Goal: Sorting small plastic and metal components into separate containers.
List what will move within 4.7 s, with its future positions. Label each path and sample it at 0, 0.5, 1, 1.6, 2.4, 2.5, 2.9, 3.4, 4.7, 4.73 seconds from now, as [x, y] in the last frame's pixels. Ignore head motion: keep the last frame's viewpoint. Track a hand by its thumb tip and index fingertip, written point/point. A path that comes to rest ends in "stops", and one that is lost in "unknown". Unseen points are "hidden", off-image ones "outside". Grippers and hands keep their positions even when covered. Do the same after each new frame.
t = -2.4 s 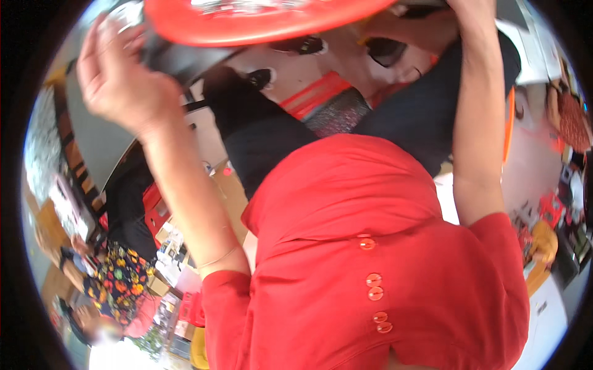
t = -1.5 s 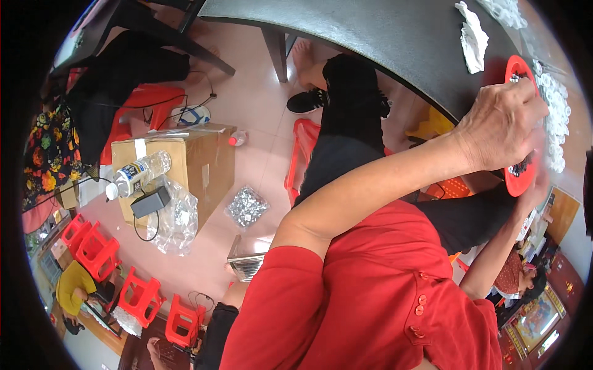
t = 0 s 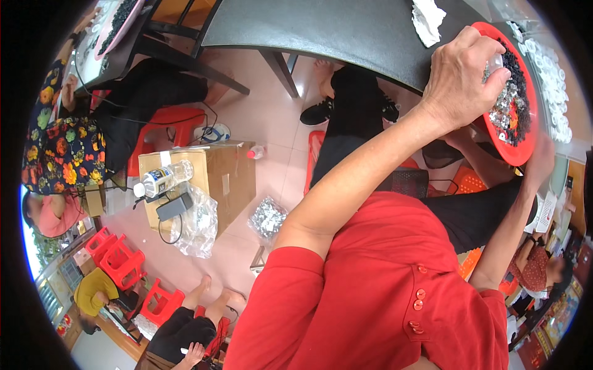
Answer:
round white plastic socket piece: [494, 65] [491, 65] [499, 70] [500, 69] [492, 65] [491, 64] [488, 56] [484, 53] hidden hidden
left hand: [505, 78]/[496, 56] [502, 78]/[497, 56] [505, 83]/[500, 63] [508, 82]/[503, 59] [499, 73]/[499, 56] [496, 71]/[497, 55] [492, 64]/[493, 50] [486, 57]/[486, 37] [501, 73]/[501, 55] [503, 75]/[502, 58]

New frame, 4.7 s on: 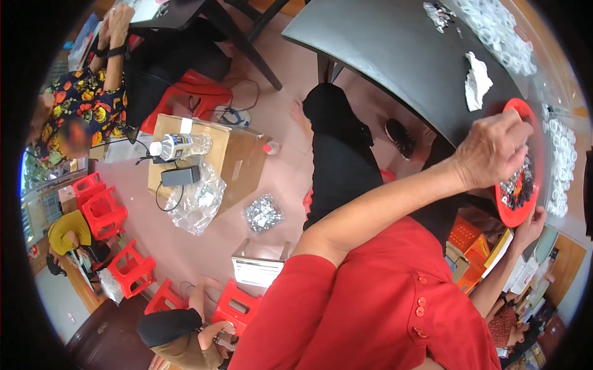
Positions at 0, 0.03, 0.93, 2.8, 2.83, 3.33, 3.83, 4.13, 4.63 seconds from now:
left hand: [520, 147]/[524, 133] [520, 149]/[524, 136] [523, 159]/[527, 144] [515, 150]/[524, 134] [515, 150]/[524, 134] [517, 149]/[523, 134] [519, 151]/[523, 135] [519, 151]/[524, 136] [511, 143]/[516, 128]

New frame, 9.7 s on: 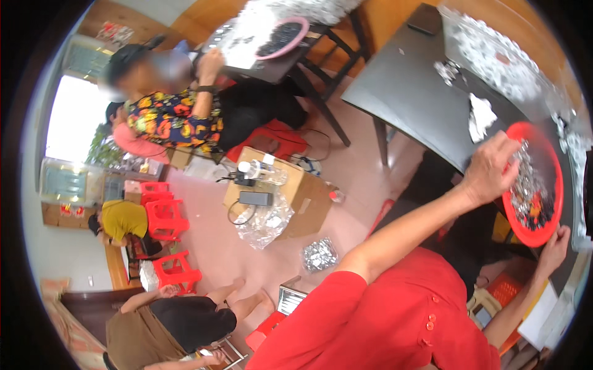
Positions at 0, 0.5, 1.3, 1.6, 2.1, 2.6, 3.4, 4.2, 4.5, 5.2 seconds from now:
round white plastic socket piece: hidden [516, 159] hidden hidden [519, 156] [517, 154] [513, 151] [503, 138] [495, 125] [487, 112]
left hand: [513, 161]/[515, 150] [517, 163]/[518, 150] [520, 166]/[519, 155] [521, 165]/[520, 154] [517, 166]/[516, 154] [516, 163]/[517, 151] [519, 154]/[520, 144] [504, 135]/[508, 127] [495, 122]/[497, 113] [489, 108]/[487, 99]

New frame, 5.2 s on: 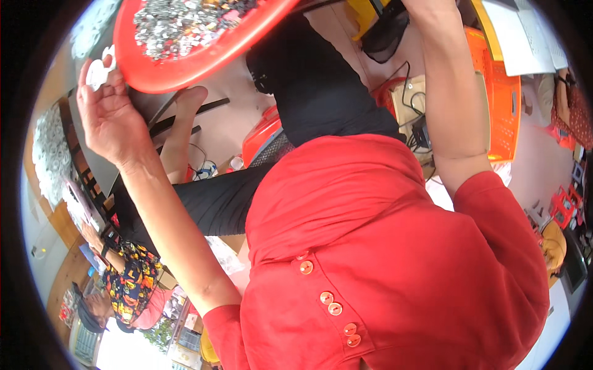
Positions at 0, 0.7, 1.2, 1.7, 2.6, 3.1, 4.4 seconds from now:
round white plastic socket piece: [99, 71] [111, 61] [114, 62] [107, 72] [103, 84] [107, 79] [110, 81]
left hand: [82, 91]/[92, 64] [98, 80]/[99, 59] [105, 71]/[103, 58] [96, 90]/[92, 74] [91, 105]/[93, 78] [95, 97]/[98, 72] [99, 99]/[101, 74]

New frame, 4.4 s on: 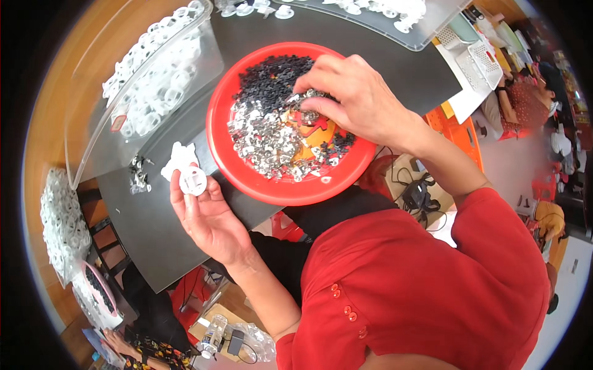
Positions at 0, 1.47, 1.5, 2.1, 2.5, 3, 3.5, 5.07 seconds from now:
round white plastic socket piece: [193, 180] [274, 173] [281, 170] [289, 165] [290, 160] [281, 155] [273, 155] [257, 162]
small silver metal contact clip: hidden [301, 137] [301, 135] [288, 141] [282, 139] [287, 155] [280, 154] [259, 163]
left hand: [187, 196]/[174, 169] [248, 171]/[257, 154] [259, 165]/[267, 151] [280, 155]/[281, 151] [273, 160]/[267, 142] [297, 167]/[263, 148] [287, 169]/[257, 153] [251, 170]/[239, 141]
right hand: [309, 104]/[309, 91] [310, 128]/[307, 130] [309, 127]/[304, 131] [303, 141]/[303, 132] [297, 136]/[301, 129] [302, 158]/[303, 149] [304, 162]/[298, 155] [335, 108]/[335, 102]

